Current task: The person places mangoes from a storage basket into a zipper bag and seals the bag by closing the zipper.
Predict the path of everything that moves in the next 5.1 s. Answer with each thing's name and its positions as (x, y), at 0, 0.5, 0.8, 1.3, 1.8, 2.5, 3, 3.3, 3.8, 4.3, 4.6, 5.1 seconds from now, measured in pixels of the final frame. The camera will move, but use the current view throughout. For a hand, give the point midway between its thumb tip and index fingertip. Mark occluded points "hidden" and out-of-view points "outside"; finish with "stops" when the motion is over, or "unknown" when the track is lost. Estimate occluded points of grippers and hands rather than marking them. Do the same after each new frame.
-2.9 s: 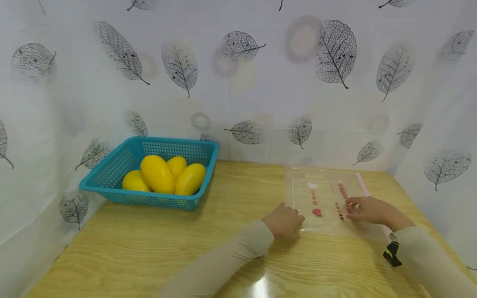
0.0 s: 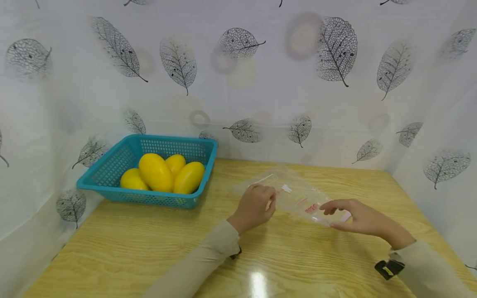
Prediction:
left hand: (273, 201) (266, 200) (263, 198) (262, 194) (262, 197) (285, 205) (279, 205) (275, 203) (272, 204) (272, 206) (270, 208) (272, 199)
right hand: (325, 217) (322, 224) (323, 221) (317, 215) (309, 210) (302, 211) (299, 213) (303, 214) (311, 220) (313, 217) (310, 217) (313, 208)

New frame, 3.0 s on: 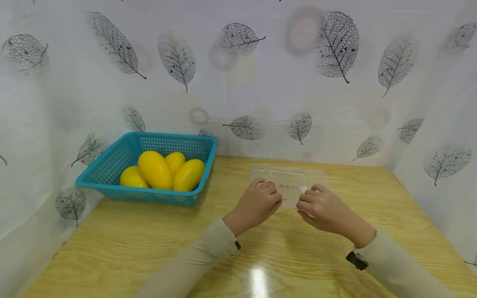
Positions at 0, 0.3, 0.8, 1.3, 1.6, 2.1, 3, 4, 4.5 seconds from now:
clear zipper bag with pink seal: (289, 190) (291, 193) (291, 195) (290, 194) (291, 195) (298, 200) (302, 203) (307, 202) (312, 205)
left hand: (279, 202) (275, 200) (272, 201) (272, 203) (270, 206) (272, 197) (284, 193) (290, 218) (277, 213)
right hand: (299, 211) (303, 211) (312, 217) (313, 215) (310, 214) (314, 206) (309, 207) (316, 185) (315, 186)

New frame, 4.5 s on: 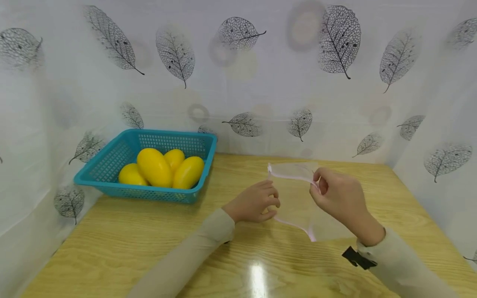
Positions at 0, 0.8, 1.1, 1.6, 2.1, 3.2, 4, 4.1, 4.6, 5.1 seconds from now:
clear zipper bag with pink seal: (313, 203) (310, 199) (310, 200) (309, 206) (310, 210) (328, 226) (327, 223) (328, 225) (328, 225) (323, 223)
left hand: (277, 210) (287, 215) (283, 217) (276, 221) (274, 222) (283, 237) (293, 246) (291, 245) (275, 228) (270, 209)
right hand: (315, 184) (306, 182) (304, 181) (296, 201) (299, 212) (300, 210) (298, 207) (300, 209) (299, 208) (300, 202)

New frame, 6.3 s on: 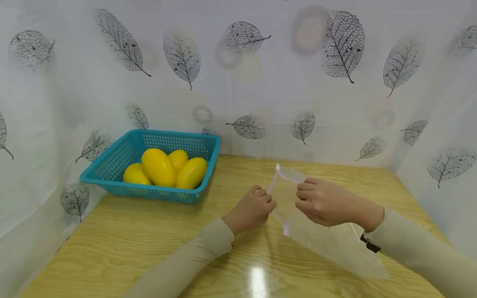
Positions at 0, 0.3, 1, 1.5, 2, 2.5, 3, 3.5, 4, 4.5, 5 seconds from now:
clear zipper bag with pink seal: (324, 223) (328, 219) (322, 215) stops
left hand: (268, 208) (272, 208) (274, 203) (267, 201) (251, 202) (238, 188) (215, 172) (185, 159) (164, 158) (164, 164) (163, 168)

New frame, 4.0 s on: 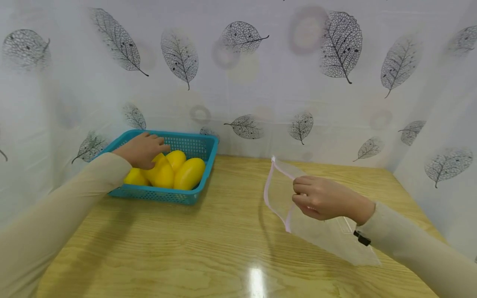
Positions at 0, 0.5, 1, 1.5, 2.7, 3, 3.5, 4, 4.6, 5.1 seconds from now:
yellow mango: (157, 171) (157, 171) (159, 171) (160, 169) (178, 163) (179, 163) (177, 167) stops
left hand: (162, 158) (162, 164) (161, 168) (160, 170) (176, 164) (178, 163) (176, 167) (174, 166) (171, 169) (171, 169)

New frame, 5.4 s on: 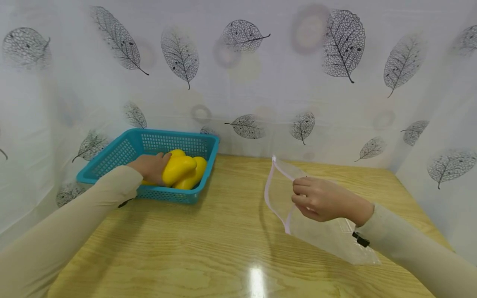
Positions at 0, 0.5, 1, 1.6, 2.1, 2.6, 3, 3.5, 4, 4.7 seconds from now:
yellow mango: (177, 170) (179, 167) (181, 164) (186, 155) (203, 156) (223, 167) (235, 174) (248, 178) (264, 178) (274, 185)
left hand: (171, 170) (172, 169) (175, 165) (181, 157) (198, 158) (218, 170) (230, 178) (243, 181) (257, 180) (272, 187)

